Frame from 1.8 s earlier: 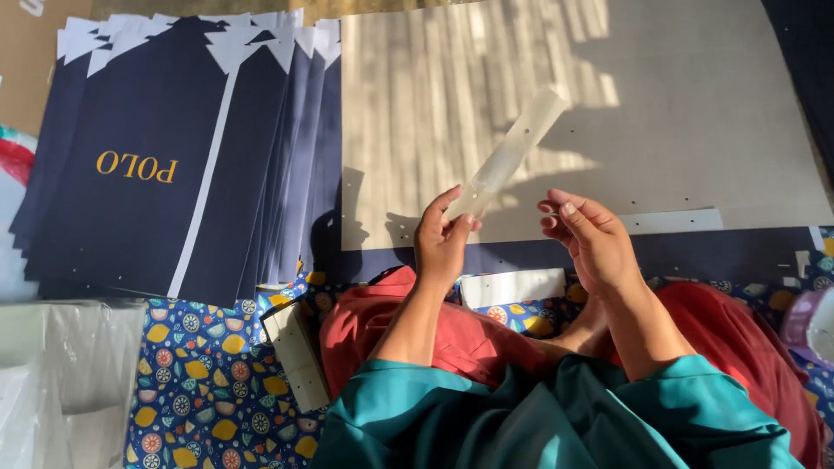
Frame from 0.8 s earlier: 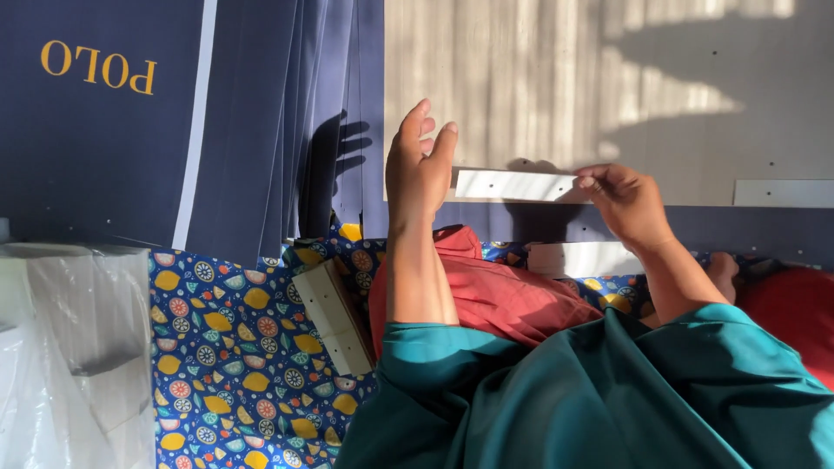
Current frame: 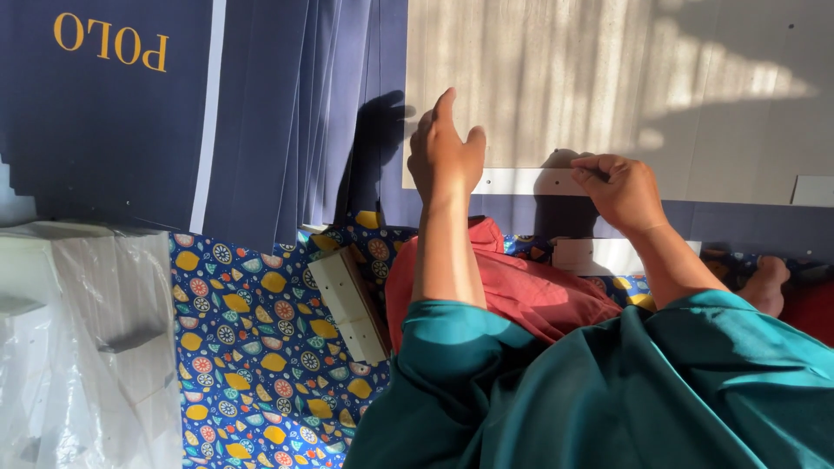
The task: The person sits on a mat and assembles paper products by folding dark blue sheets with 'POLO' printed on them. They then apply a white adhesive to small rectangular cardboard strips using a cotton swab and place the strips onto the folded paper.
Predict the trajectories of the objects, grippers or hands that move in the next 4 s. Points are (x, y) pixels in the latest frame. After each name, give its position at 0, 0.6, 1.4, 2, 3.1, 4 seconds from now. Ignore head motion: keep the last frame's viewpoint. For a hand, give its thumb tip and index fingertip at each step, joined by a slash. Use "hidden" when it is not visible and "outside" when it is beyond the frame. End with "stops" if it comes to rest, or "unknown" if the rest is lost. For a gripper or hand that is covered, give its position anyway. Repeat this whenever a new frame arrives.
left hand: (476, 130)/(450, 94) (461, 168)/(453, 124) (461, 176)/(455, 124) (460, 177)/(455, 126) (459, 177)/(455, 127) (470, 170)/(456, 126)

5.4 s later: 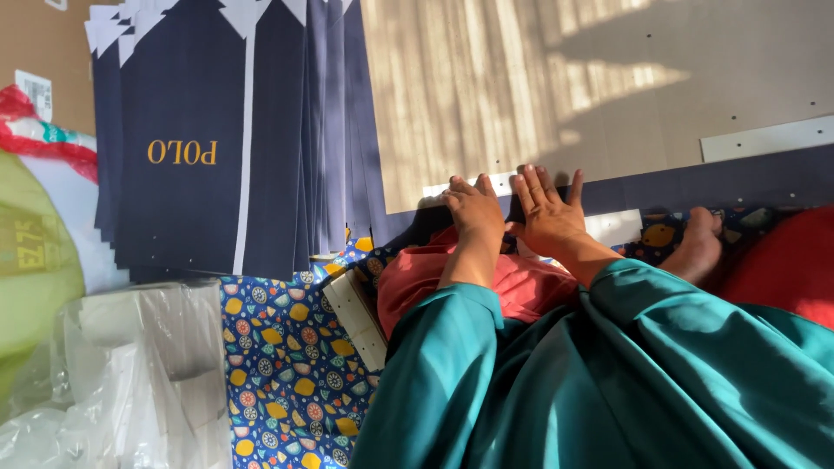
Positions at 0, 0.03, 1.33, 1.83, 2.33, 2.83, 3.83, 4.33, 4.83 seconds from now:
white cardboard strip with holes: (480, 188) (482, 186) (485, 186) (481, 186) (477, 184) (463, 187) (444, 185) (485, 47) outside
dark blue POLO sheet with beige back: (610, 81) (610, 81) (610, 81) (610, 81) (610, 81) (610, 81) (672, 53) (775, 2) (609, 58)
left hand: (495, 219)/(483, 176) (491, 216)/(483, 176) (467, 190)/(451, 179) (505, 235)/(471, 183) (487, 207)/(461, 176) (526, 197)/(511, 159) (531, 207)/(513, 172) (552, 210)/(551, 162) (562, 226)/(578, 210)
right hand: (504, 224)/(519, 178) (503, 224)/(518, 178) (499, 227)/(516, 178) (498, 232)/(512, 179) (515, 183)/(511, 176) outside outside outside (601, 245)/(612, 253)

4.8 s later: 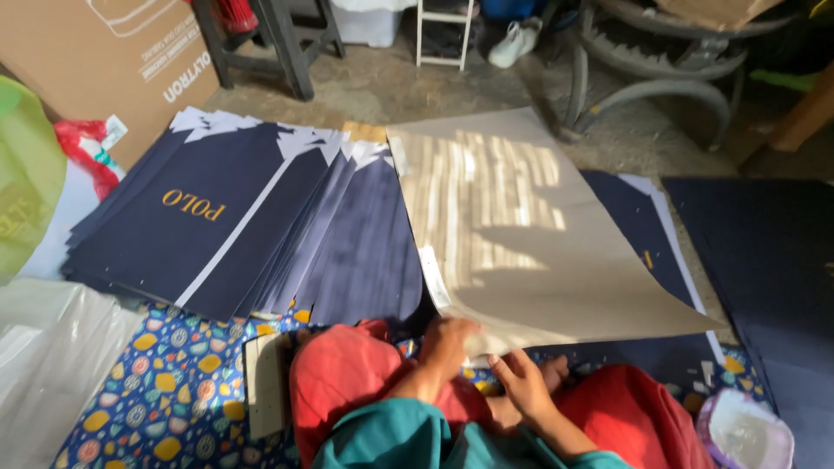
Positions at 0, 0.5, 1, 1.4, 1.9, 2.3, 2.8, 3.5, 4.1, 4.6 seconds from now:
white cardboard strip with holes: (397, 154) (412, 167) stops
dark blue POLO sheet with beige back: (508, 234) (501, 228) (502, 236) (502, 239) (499, 240) (497, 246) (498, 243) (492, 247) stops
left hand: (468, 336)/(480, 327) (419, 298)/(396, 290) (408, 302)/(382, 286) (411, 298)/(389, 280) (445, 338)/(463, 304) (446, 340)/(456, 315) (457, 336)/(471, 306) (483, 347)/(488, 323) (482, 340)/(485, 325) (483, 334)/(489, 324)
right hand: (492, 357)/(499, 367) (528, 337)/(527, 292) (521, 334)/(519, 294) (519, 329)/(516, 295) (500, 340)/(502, 312) (498, 341)/(497, 305) (499, 342)/(500, 311) (487, 348)/(489, 325) (567, 348)/(554, 327) (625, 351)/(613, 327)

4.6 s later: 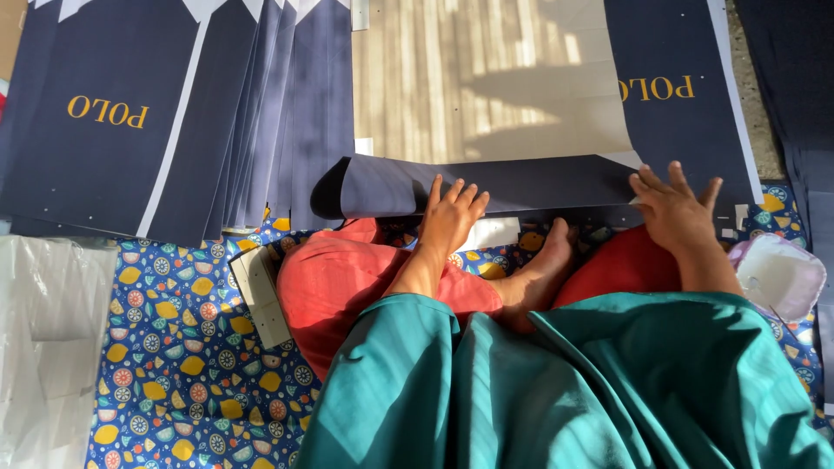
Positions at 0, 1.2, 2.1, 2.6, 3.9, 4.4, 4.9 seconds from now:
white cardboard strip with holes: (360, 13) (360, 13) (360, 13) (333, 25) (460, 159) (472, 202) (454, 214)
dark blue POLO sheet with beige back: (489, 104) (494, 100) (499, 74) (509, 64) (579, 76) (574, 91) (505, 94)
left hand: (480, 207)/(486, 194) (440, 204)/(433, 188) (405, 210)/(383, 202) (453, 205)/(435, 202) (408, 154)/(381, 147) (404, 156)/(386, 153) (365, 182)/(354, 155)
right hand: (642, 201)/(630, 175) (505, 208)/(498, 187) (535, 187)/(533, 167) (570, 182)/(606, 137) (523, 177)/(533, 151) (540, 187)/(545, 187) (505, 191)/(505, 179)

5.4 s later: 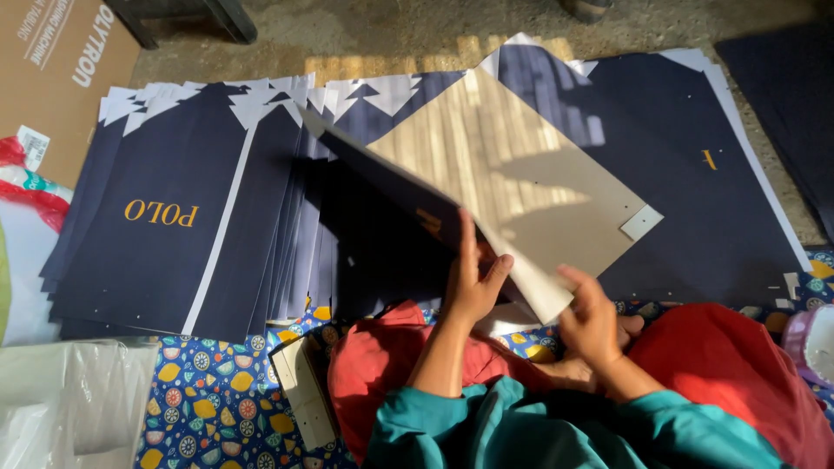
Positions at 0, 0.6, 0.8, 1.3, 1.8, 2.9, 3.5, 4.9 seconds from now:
dark blue POLO sheet with beige back: (502, 189) (562, 169) (561, 167) (554, 164) (549, 181) (546, 201) (540, 209) (531, 203)
left hand: (510, 258)/(467, 212) (493, 252)/(479, 235) (491, 253)/(477, 235) (490, 250)/(475, 231) (499, 267)/(490, 226) (480, 269)/(493, 246) (493, 290)/(498, 253) (486, 274)/(485, 249)
right hand: (556, 302)/(564, 267) (664, 229)/(673, 229) (662, 222)/(685, 219) (534, 263)/(558, 215) (608, 278)/(586, 246) (614, 287)/(598, 256) (605, 287)/(597, 254) (595, 271)/(594, 247)

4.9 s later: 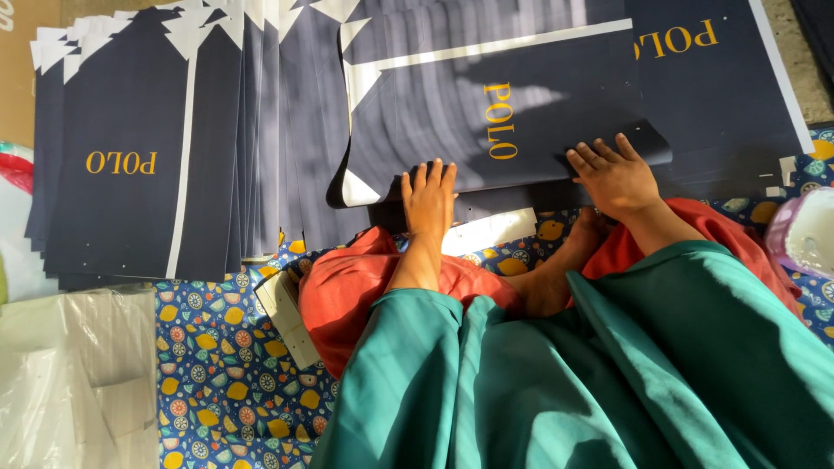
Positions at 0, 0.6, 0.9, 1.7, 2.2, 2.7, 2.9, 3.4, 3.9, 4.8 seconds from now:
dark blue POLO sheet with beige back: (498, 107) (488, 107) (491, 108) (473, 105) (474, 104) (480, 108) (479, 105) (488, 107) (483, 110) (490, 113)
left hand: (456, 191)/(453, 165) (466, 192)/(465, 162) (463, 190)/(468, 165) (448, 189)/(455, 166) (447, 188)/(461, 168) (449, 190)/(471, 169) (449, 190)/(468, 165) (478, 198)/(480, 169) (485, 202)/(479, 173) (434, 185)/(416, 168)
right hand: (570, 176)/(569, 150) (567, 174)/(556, 155) (570, 174)/(565, 154) (577, 175)/(584, 136) (574, 172)/(575, 142) (654, 158)/(635, 136) (713, 156)/(719, 124) (510, 200)/(516, 161) (506, 199)/(512, 165) (495, 186)/(510, 149)

